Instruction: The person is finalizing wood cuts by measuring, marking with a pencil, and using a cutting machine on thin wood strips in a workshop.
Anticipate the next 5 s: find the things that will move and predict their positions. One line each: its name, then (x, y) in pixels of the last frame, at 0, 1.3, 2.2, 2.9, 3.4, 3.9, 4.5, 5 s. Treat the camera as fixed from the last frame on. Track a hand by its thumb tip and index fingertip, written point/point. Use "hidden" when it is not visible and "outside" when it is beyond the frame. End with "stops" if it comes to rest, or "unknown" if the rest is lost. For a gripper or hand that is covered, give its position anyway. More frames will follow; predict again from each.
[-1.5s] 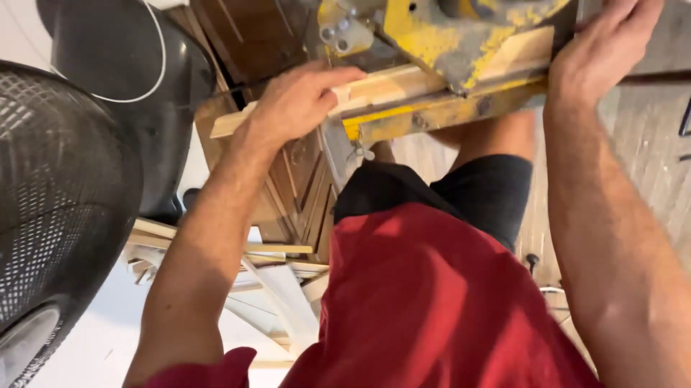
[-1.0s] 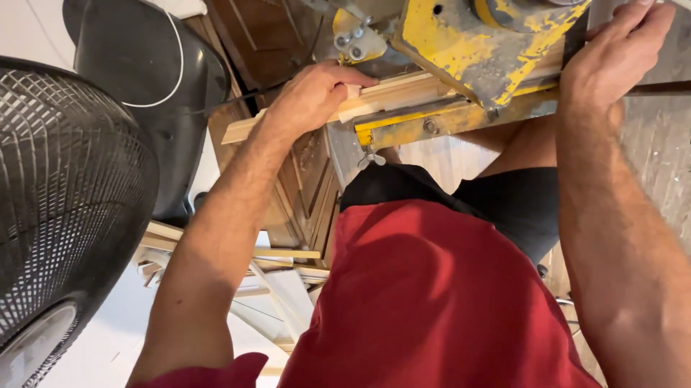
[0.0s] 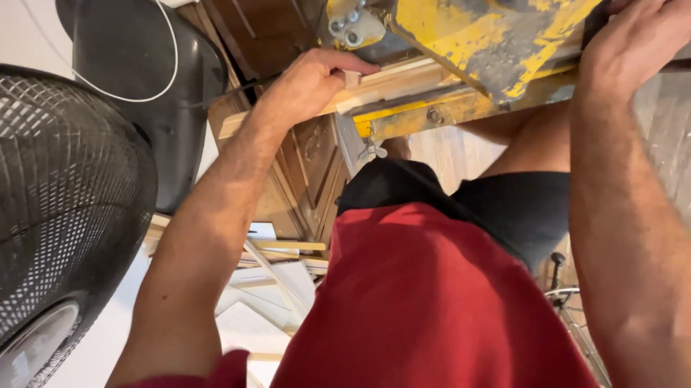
short thin wood strip: (333, 86) (333, 90) (334, 89) (333, 89) (333, 96) (307, 107) (578, 195) outside
short thin wood strip: hidden hidden hidden hidden hidden (616, 18) (648, 206) outside
left hand: (344, 80)/(379, 75) (348, 77)/(380, 72) (357, 79)/(381, 71) (348, 80)/(379, 71) (348, 79)/(378, 76) (316, 104)/(341, 90) (594, 194)/(585, 164) outside
right hand: outside/(632, 14) (646, 14)/(646, 27) (652, 11)/(649, 22) (648, 5)/(638, 18) (658, 21)/(637, 17) outside (586, 265)/(577, 249) (630, 340)/(618, 320)

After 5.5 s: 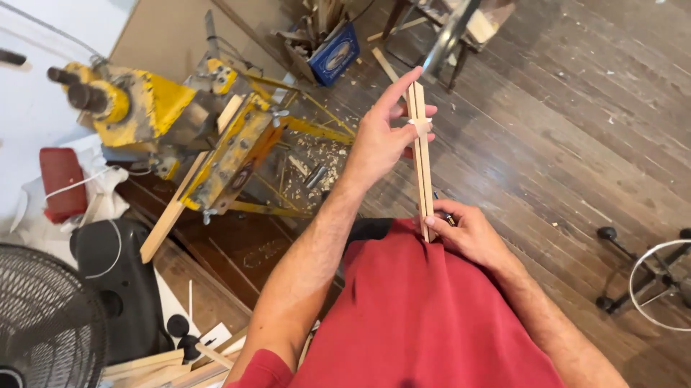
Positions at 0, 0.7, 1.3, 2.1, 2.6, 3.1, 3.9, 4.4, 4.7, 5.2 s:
short thin wood strip: (417, 162) (681, 110) outside outside outside hidden hidden hidden hidden hidden
short thin wood strip: (425, 162) outside outside outside outside hidden hidden hidden hidden hidden
blue pencil: (449, 219) outside outside outside outside outside hidden hidden hidden outside
left hand: (427, 126)/(418, 69) outside outside outside unknown
right hand: (427, 218)/(420, 217) outside outside outside outside outside unknown

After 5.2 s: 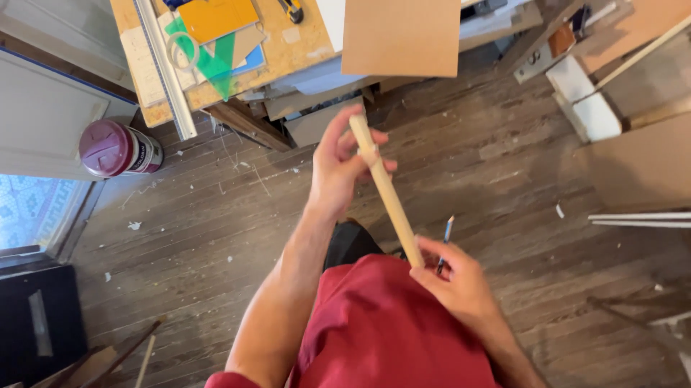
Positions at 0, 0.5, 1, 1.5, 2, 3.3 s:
short thin wood strip: (387, 192) (404, 128) outside outside outside outside
short thin wood strip: (390, 191) (407, 126) outside outside outside outside
blue pencil: (445, 242) (441, 160) outside outside outside outside
left hand: (378, 153)/(364, 109) (395, 115)/(388, 73) (320, 50)/(309, 40) (311, 60)/(300, 56) (362, 79)/(344, 57) (401, 64)/(389, 68)
right hand: (416, 271)/(415, 240) (417, 184)/(419, 175) outside outside outside outside

